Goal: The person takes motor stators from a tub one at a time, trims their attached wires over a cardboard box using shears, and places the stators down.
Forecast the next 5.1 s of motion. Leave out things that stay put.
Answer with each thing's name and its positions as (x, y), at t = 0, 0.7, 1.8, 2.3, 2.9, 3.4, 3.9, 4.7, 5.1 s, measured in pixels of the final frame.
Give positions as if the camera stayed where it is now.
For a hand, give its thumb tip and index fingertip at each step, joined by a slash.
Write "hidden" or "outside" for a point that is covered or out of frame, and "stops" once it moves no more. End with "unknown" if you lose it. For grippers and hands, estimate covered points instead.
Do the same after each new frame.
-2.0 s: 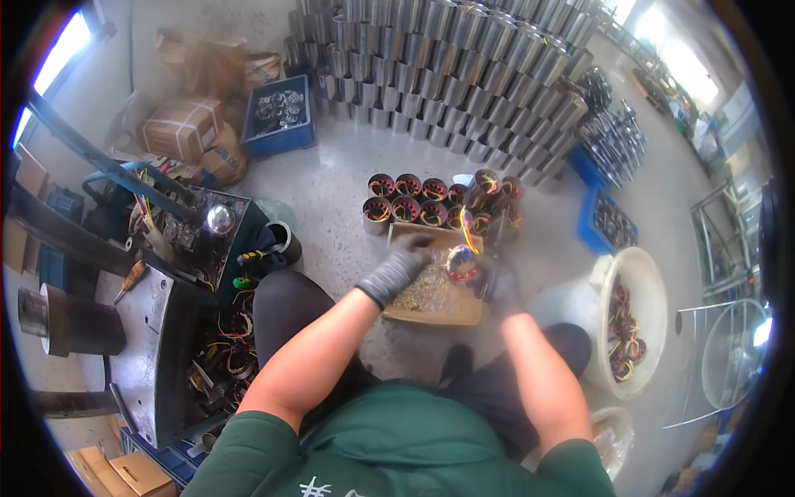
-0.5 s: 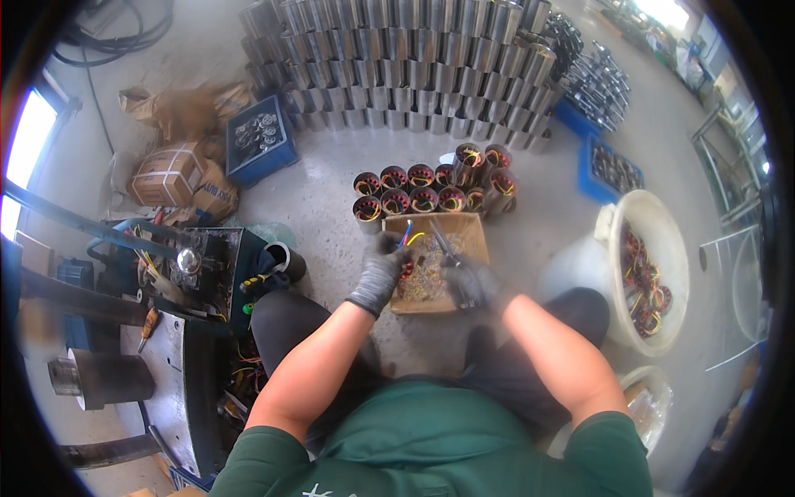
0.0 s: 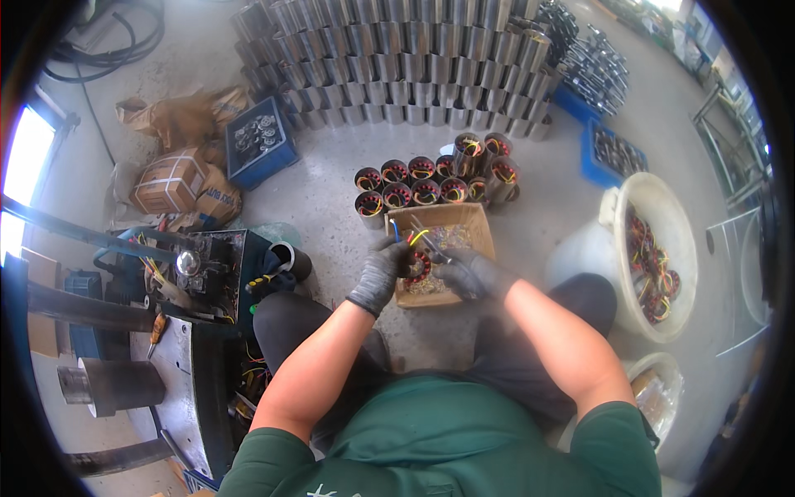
motor stator with colored wires: (416, 265) (417, 269) (395, 271) hidden hidden hidden (271, 264) (278, 346) hidden
metal shears: (439, 251) (444, 255) hidden (444, 160) (447, 152) (438, 162) (454, 271) (500, 281) (546, 292)
left hand: (408, 242)/(411, 245) (421, 248)/(423, 245) (404, 262)/(400, 270) (463, 263)/(470, 267) (477, 270)/(480, 275) (421, 222)/(423, 214) (251, 272)/(261, 264) (286, 359)/(289, 352) (280, 309)/(274, 297)
right hand: (439, 257)/(434, 263) (440, 269)/(438, 267) (434, 203)/(439, 191) (444, 178)/(440, 175) (432, 163)/(430, 159) (436, 171)/(437, 169) (452, 279)/(457, 265) (504, 242)/(490, 251) (577, 455)/(560, 444)

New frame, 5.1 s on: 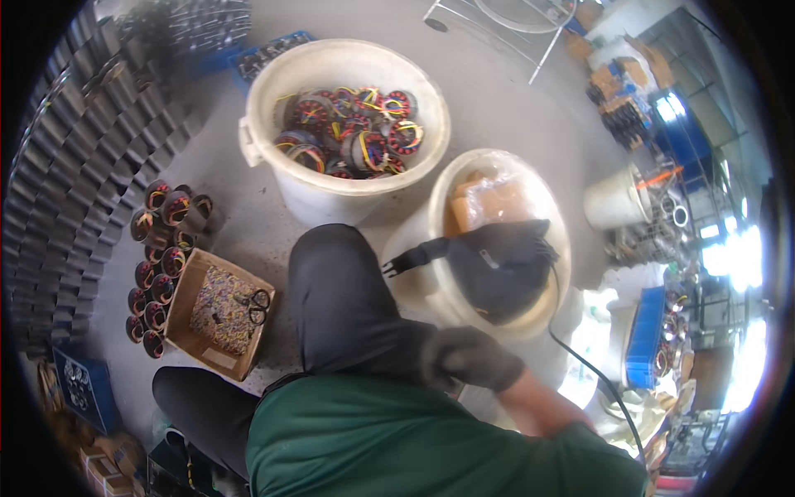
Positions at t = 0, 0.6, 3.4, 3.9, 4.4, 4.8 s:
black zippered waist bag: (497, 267) (497, 267) (497, 267) (497, 267) (497, 267) (517, 251)
left hand: (224, 463)/(213, 462) (319, 266)/(333, 245) (430, 223)/(414, 179) (433, 233)/(420, 186) (523, 268)/(523, 249) (516, 281)/(519, 265)
right hand: (455, 364)/(431, 365) (555, 294)/(553, 290) unknown

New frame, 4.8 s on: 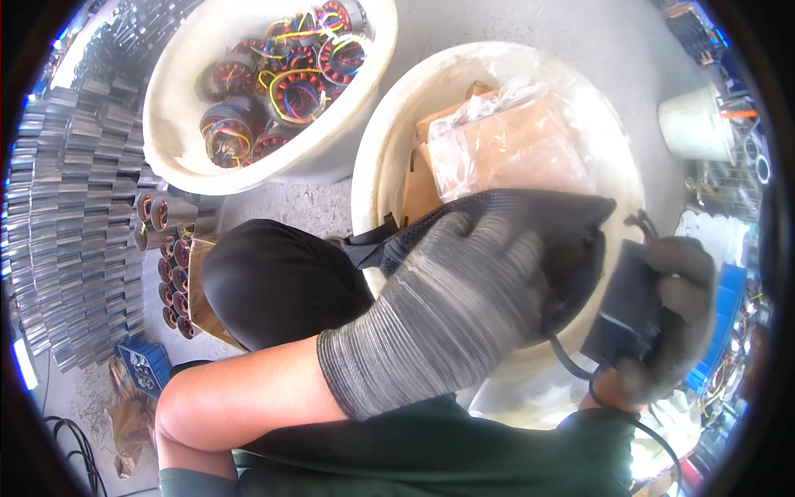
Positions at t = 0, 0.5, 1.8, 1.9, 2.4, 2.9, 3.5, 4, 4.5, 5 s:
motor stator with colored wires: hidden hidden hidden hidden hidden hidden (101, 229) (169, 321) (168, 290) (174, 294)
black zippered waist bag: (528, 248) (528, 293) (218, 493) (218, 493) (218, 493) (218, 493) hidden hidden hidden hidden
small black device with cable: (629, 304) (607, 265) hidden hidden hidden hidden hidden hidden hidden hidden
left hand: (509, 314)/(526, 278) (465, 282)/(501, 244) (170, 303)/(166, 297) (167, 305)/(163, 298) (172, 321)/(167, 315) (186, 346)/(181, 339) (152, 342)/(130, 334) (165, 324)/(157, 318) (155, 337)/(163, 332) (173, 316)/(189, 301)
right hand: (614, 352)/(669, 284) (588, 281)/(621, 227) (134, 290)/(132, 285) (176, 294)/(173, 291) (114, 184)/(113, 179) (215, 144)/(215, 109) (98, 235)/(101, 220) (159, 321)/(169, 311) (171, 268)/(181, 266) (180, 302)/(182, 288)

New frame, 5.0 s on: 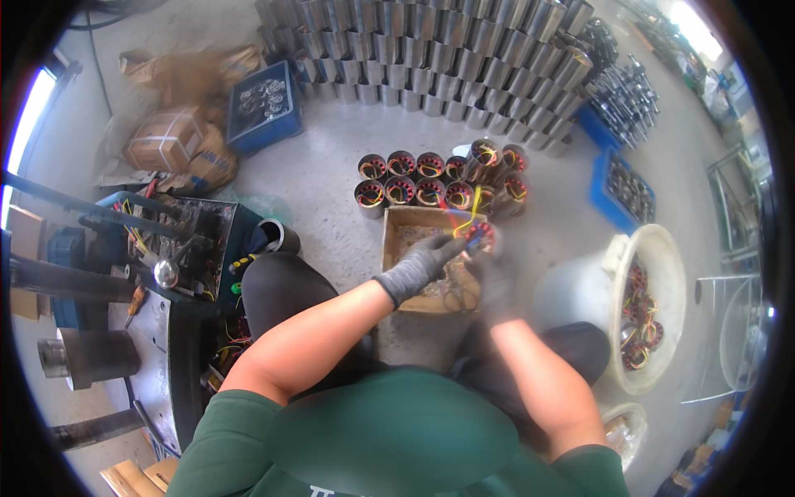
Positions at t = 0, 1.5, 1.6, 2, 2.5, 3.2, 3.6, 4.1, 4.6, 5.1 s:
motor stator with colored wires: (478, 237) hidden hidden (420, 263) (424, 255) (416, 257) (416, 261) (412, 267) (402, 255) (411, 261)
metal shears: (455, 293) (467, 281) (464, 277) (454, 260) (454, 259) (446, 272) (445, 262) (453, 268) (444, 271) (453, 270)
left hand: (462, 241)/(459, 245) (435, 215)/(440, 214) (437, 217)/(443, 217) (438, 235)/(441, 236) (434, 235)/(436, 234) (427, 233)/(430, 237) (428, 240)/(430, 241) (427, 242)/(428, 244) (409, 228)/(411, 232) (423, 236)/(421, 238)
right hand: (477, 250)/(481, 244) (460, 281)/(462, 271) (461, 280)/(460, 266) (444, 278)/(449, 253) (449, 265)/(444, 262) (441, 282)/(435, 276) (439, 279)/(439, 262) (443, 284)/(442, 275) (442, 274)/(440, 269) (441, 274)/(443, 265)

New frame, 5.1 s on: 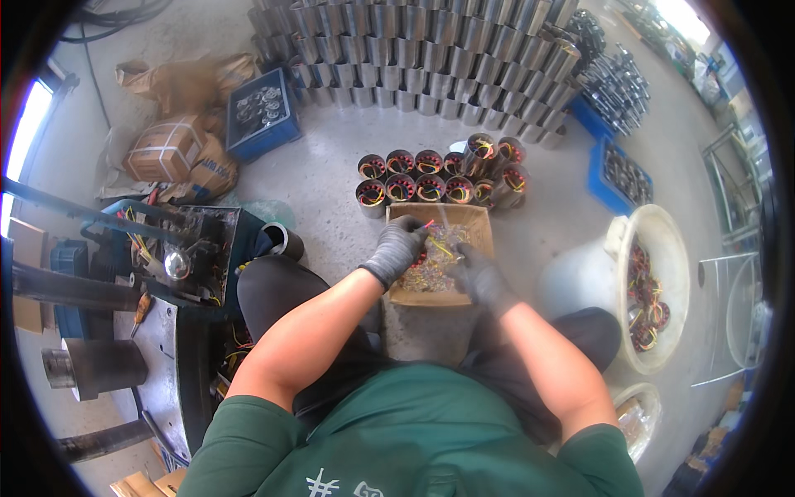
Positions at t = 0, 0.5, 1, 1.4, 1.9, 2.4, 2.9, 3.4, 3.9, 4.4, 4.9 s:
motor stator with colored wires: (417, 255) (421, 259) (346, 186) (253, 341) hidden hidden hidden hidden hidden hidden hidden
motor stator with colored wires: hidden hidden hidden hidden hidden hidden (623, 246) (583, 204) (456, 238) stops
metal shears: (460, 260) (450, 253) (500, 223) (535, 207) (615, 182) (656, 255) (637, 236) (584, 237) (487, 240) (491, 236) (485, 229)
left hand: (427, 229)/(425, 232) (433, 236)/(433, 235) (338, 156)/(347, 156) (246, 317)/(250, 314) (271, 381)/(265, 367) (261, 312)/(261, 303) (417, 174)/(423, 162) (457, 215)/(464, 198) (444, 223)/(446, 207) (445, 235)/(445, 222) (460, 253)/(459, 216)
right hand: (447, 265)/(448, 256) (446, 258)/(446, 265) (490, 229)/(487, 227) (539, 199)/(520, 199) (624, 174)/(610, 169) (649, 260)/(658, 261) (637, 251)/(643, 248) (601, 192)/(587, 191) (466, 235)/(459, 239) (474, 217)/(457, 224) (462, 222)/(456, 228)

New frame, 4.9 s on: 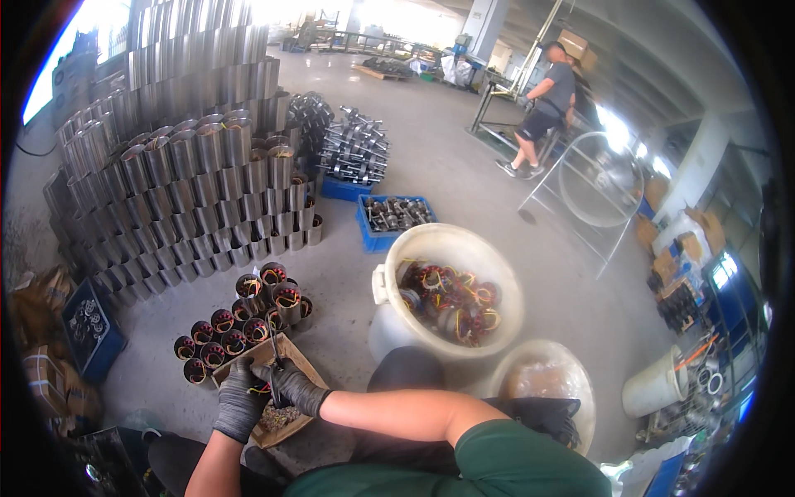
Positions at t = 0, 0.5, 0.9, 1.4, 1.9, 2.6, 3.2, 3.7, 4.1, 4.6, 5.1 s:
motor stator with colored wires: (261, 380) (264, 374) (261, 379) (261, 381) (262, 379) (271, 359) (270, 373) (272, 369) (263, 383) (243, 395) (253, 403)
metal shears: (276, 357) (284, 349) (280, 352) (278, 349) (279, 351) (280, 351) (281, 352) (287, 354) (291, 355) (263, 373) (282, 382)
left hand: (269, 386)/(249, 360) (251, 375)/(243, 360) (251, 377)/(242, 365) (249, 373)/(247, 369) (250, 372)/(248, 369) (221, 356)/(235, 356) (240, 361)/(223, 336) (257, 358)/(253, 341) (237, 359)/(243, 354) (231, 367)/(238, 368) (250, 377)/(250, 374)
right hand: (253, 364)/(256, 369) (260, 348)/(257, 356) (254, 356)/(256, 362) (257, 355)/(259, 359) (259, 351)/(259, 358) (268, 346)/(259, 344) (269, 383)/(263, 362) (271, 346)/(269, 347) (273, 362)/(281, 358) (264, 388)/(260, 378) (285, 395)/(283, 393)

